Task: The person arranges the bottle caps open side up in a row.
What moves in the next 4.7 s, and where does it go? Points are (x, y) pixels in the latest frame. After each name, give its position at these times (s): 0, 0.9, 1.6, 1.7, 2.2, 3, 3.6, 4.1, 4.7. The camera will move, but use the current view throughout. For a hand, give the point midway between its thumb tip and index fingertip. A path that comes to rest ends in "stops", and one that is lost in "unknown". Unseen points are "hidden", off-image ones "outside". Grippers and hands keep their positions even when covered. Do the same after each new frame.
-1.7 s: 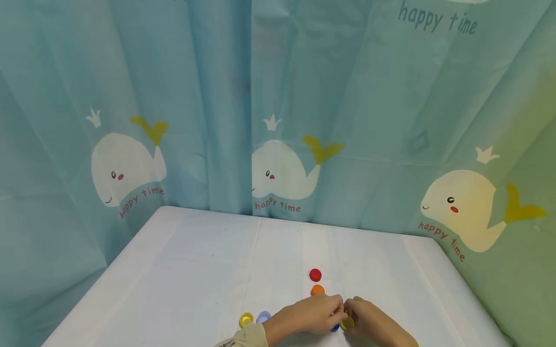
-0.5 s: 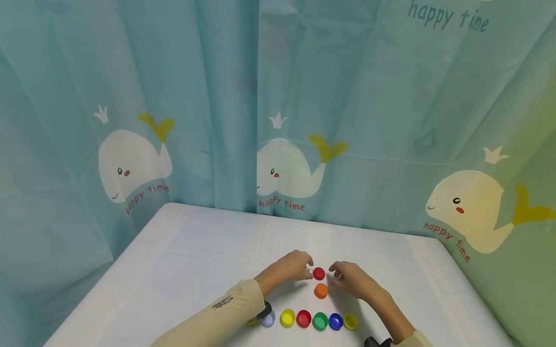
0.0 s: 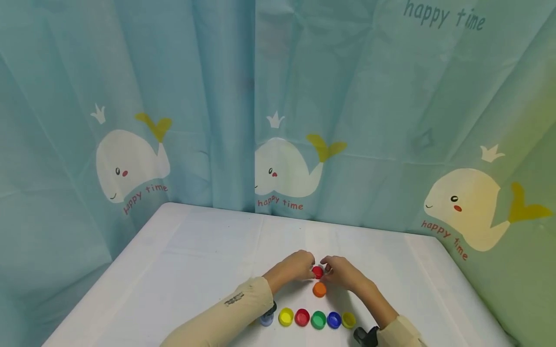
red bottle cap: (318, 272) (317, 270) (314, 265) (312, 266) (308, 267) (310, 268) (307, 268) (308, 272) (323, 283)
left hand: (313, 274) (313, 277) (311, 272) (312, 271) (310, 262) (304, 267) (304, 271) (306, 273) (321, 284)
right hand: (322, 275) (317, 277) (314, 273) (311, 273) (308, 266) (307, 271) (306, 273) (307, 279) (321, 283)

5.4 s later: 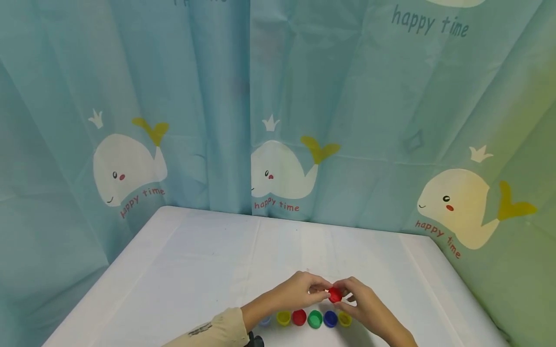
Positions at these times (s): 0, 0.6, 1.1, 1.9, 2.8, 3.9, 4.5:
red bottle cap: (334, 295) (347, 303) (355, 306) (360, 313) (358, 317) stops
left hand: (331, 295) (337, 303) (344, 311) (348, 320) (338, 293) (311, 283) (312, 290)
right hand: (332, 298) (345, 309) (353, 312) (357, 318) (355, 307) (321, 288) (314, 292)

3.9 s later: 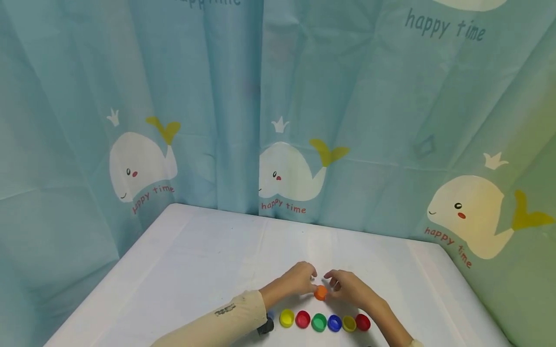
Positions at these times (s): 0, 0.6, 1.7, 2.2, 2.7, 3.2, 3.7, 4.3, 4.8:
orange bottle cap: (321, 292) (321, 287) (315, 276) (312, 267) (316, 268) (333, 274) (358, 288) (376, 309) (380, 317)
left hand: (316, 285) (317, 293) (313, 278) (311, 268) (314, 267) (333, 275) (350, 283) (368, 304) (373, 315)
right hand: (326, 291) (318, 295) (311, 278) (313, 270) (316, 274) (334, 282) (356, 291) (374, 313) (377, 322)

